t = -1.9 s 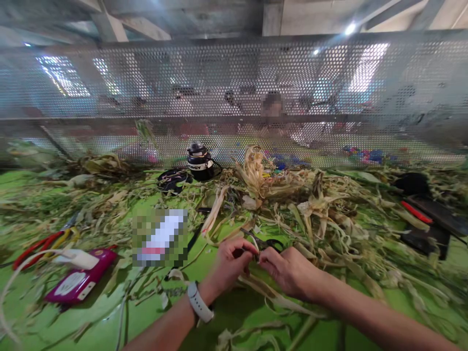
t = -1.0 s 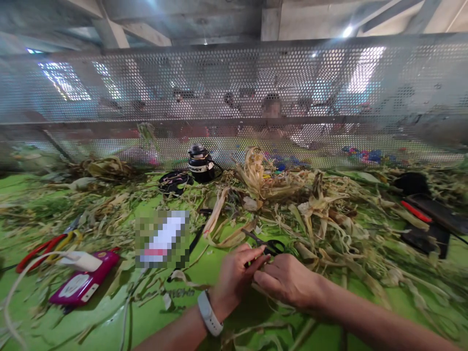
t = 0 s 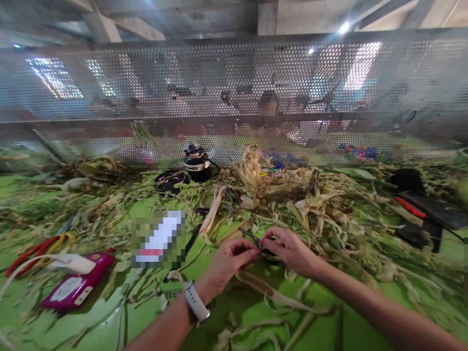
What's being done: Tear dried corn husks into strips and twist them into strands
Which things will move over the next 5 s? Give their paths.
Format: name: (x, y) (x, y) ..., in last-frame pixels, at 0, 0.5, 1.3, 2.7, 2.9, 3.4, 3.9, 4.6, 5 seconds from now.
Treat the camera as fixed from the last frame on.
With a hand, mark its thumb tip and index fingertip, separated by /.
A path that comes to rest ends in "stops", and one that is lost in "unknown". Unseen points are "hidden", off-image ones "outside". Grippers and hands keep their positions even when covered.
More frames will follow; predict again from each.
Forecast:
twisted corn husk strand: (262, 252) (265, 257) (268, 261) (262, 259) (261, 256) (260, 260) (260, 261) (254, 259) (252, 248)
left hand: (260, 250)/(257, 253) (259, 253)/(261, 254) (265, 257)/(264, 261) (256, 248)/(255, 255) (253, 245)/(252, 250) (254, 247)/(250, 252) (254, 248)/(252, 243) (254, 242)/(248, 241) unknown
right hand: (262, 240)/(265, 247) (268, 254)/(270, 248) (281, 256)/(273, 260) (281, 264)/(270, 262) (276, 258)/(269, 260) (273, 255)/(273, 261) (272, 259)/(274, 264) (266, 273)/(267, 277) (260, 277)/(263, 283)

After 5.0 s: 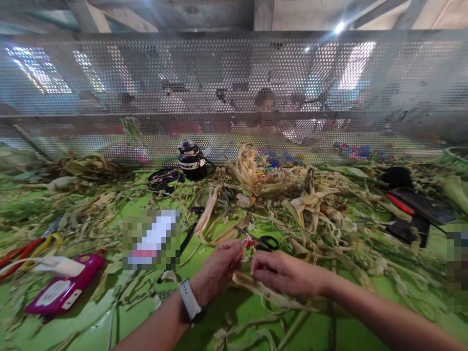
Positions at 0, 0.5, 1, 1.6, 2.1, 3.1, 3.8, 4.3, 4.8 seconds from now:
twisted corn husk strand: (247, 247) (256, 259) (256, 245) (244, 236) (248, 233) (248, 238) (244, 238) (238, 215) (233, 198)
right hand: (255, 275)/(258, 282) (254, 250)/(260, 258) (256, 241)/(257, 244) (277, 237)/(277, 243) (276, 222)/(282, 232) (257, 254)/(259, 258) (248, 253)/(251, 255) outside/(137, 301) (234, 258)/(226, 238)

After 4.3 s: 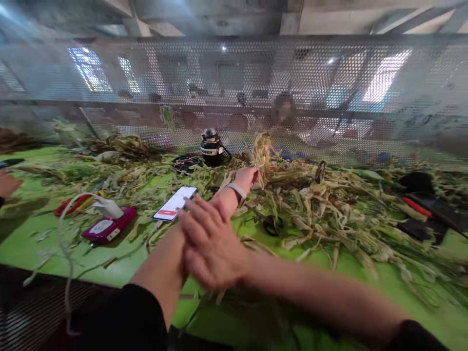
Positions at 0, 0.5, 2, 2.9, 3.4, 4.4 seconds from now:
twisted corn husk strand: (249, 190) (246, 176) (247, 186) (252, 187) stops
black-handled scissors: (269, 222) hidden (289, 219) (281, 203) (281, 205) (280, 208)
right hand: (172, 269)/(170, 220) (243, 218)/(239, 202) (296, 225)/(294, 223) (280, 212)/(286, 206) (282, 214)/(286, 206) (285, 211)/(285, 222)

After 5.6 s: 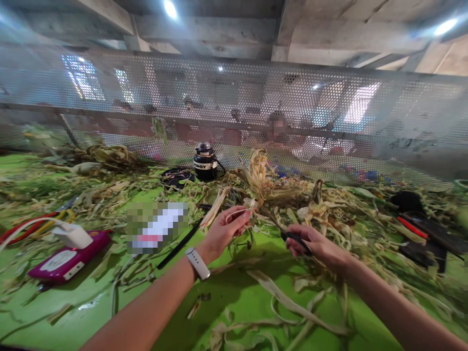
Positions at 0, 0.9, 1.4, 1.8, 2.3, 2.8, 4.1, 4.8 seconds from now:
twisted corn husk strand: (252, 208) (259, 218) (260, 218) (259, 219) (263, 235) (269, 242) (252, 209) (257, 221)
black-handled scissors: (286, 234) (287, 241) (287, 242) (288, 242) (295, 225) (291, 231) (293, 237) (292, 248)
left hand: (251, 215)/(252, 214) (259, 224)/(260, 227) (259, 226)/(259, 229) (258, 225)/(258, 227) (272, 240)/(272, 242) (271, 247)/(279, 244) (251, 214)/(254, 214) (256, 221)/(260, 229)
right hand: (286, 239)/(292, 246) (284, 250)/(291, 250) (282, 251)/(291, 250) (281, 250)/(291, 249) (282, 232)/(291, 224) (279, 237)/(285, 216) (289, 244)/(282, 244) (302, 263)/(287, 260)

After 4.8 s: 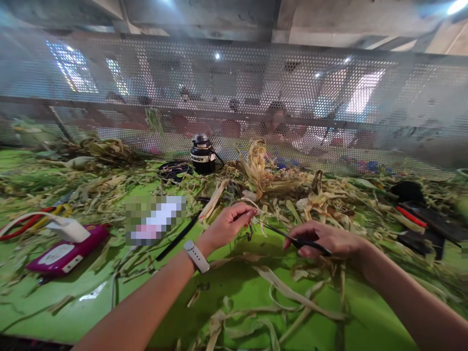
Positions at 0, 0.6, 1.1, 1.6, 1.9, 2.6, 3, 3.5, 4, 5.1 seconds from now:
twisted corn husk strand: (255, 213) (257, 216) (259, 214) (265, 226) (262, 220) (257, 210) (256, 209) (264, 218) (267, 221) (268, 223)
black-handled scissors: (291, 239) (292, 242) (303, 230) (299, 238) (294, 234) (290, 239) (287, 243) (281, 251) stops
left hand: (255, 213)/(258, 221) (257, 216)/(257, 228) (258, 219)/(261, 228) (264, 228)/(262, 240) (262, 221)/(263, 229) (257, 214)/(256, 211) (256, 213)/(255, 210) (265, 219)/(263, 216) (268, 225)/(265, 227) (269, 229)/(270, 226)
right hand: (300, 253)/(286, 250) (297, 262)/(285, 254) (313, 253)/(293, 246) (307, 254)/(292, 250) (292, 248)/(283, 240) (289, 251)/(285, 237) (291, 245)/(288, 243) (272, 220)/(271, 218) (272, 220)/(269, 222) (278, 225)/(269, 220)

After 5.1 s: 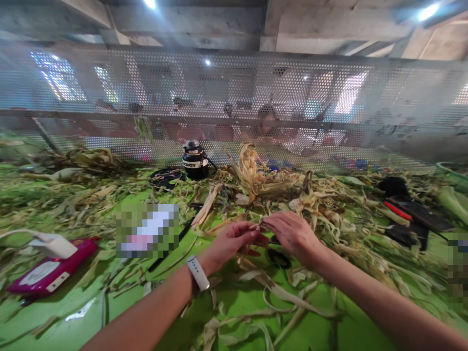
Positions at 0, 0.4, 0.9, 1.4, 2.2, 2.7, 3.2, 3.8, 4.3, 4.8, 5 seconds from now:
twisted corn husk strand: (260, 225) (252, 217) (224, 196) (256, 212) (236, 237) (232, 200) (283, 205) hidden hidden hidden hidden
flat dried corn husk piece: hidden hidden hidden hidden hidden hidden hidden (296, 208) (258, 212) (246, 217) (245, 217)
left hand: (260, 231)/(262, 229) (256, 223)/(257, 215) (228, 199)/(229, 193) (260, 228)/(262, 218) (249, 225)/(256, 219) (255, 230)/(254, 229) (259, 236)/(263, 231) (259, 238)/(264, 235) (254, 224)/(259, 221) (238, 205)/(242, 205) (245, 212)/(245, 216)
right hand: (270, 227)/(261, 222) (254, 235)/(249, 227) (257, 268)/(253, 265) (257, 227)/(257, 234) (263, 251)/(250, 245) (232, 204)/(229, 204) (287, 205)/(284, 208) (288, 223)/(296, 219) (274, 228)/(275, 234) (257, 232)/(259, 223) (250, 234)/(253, 218)

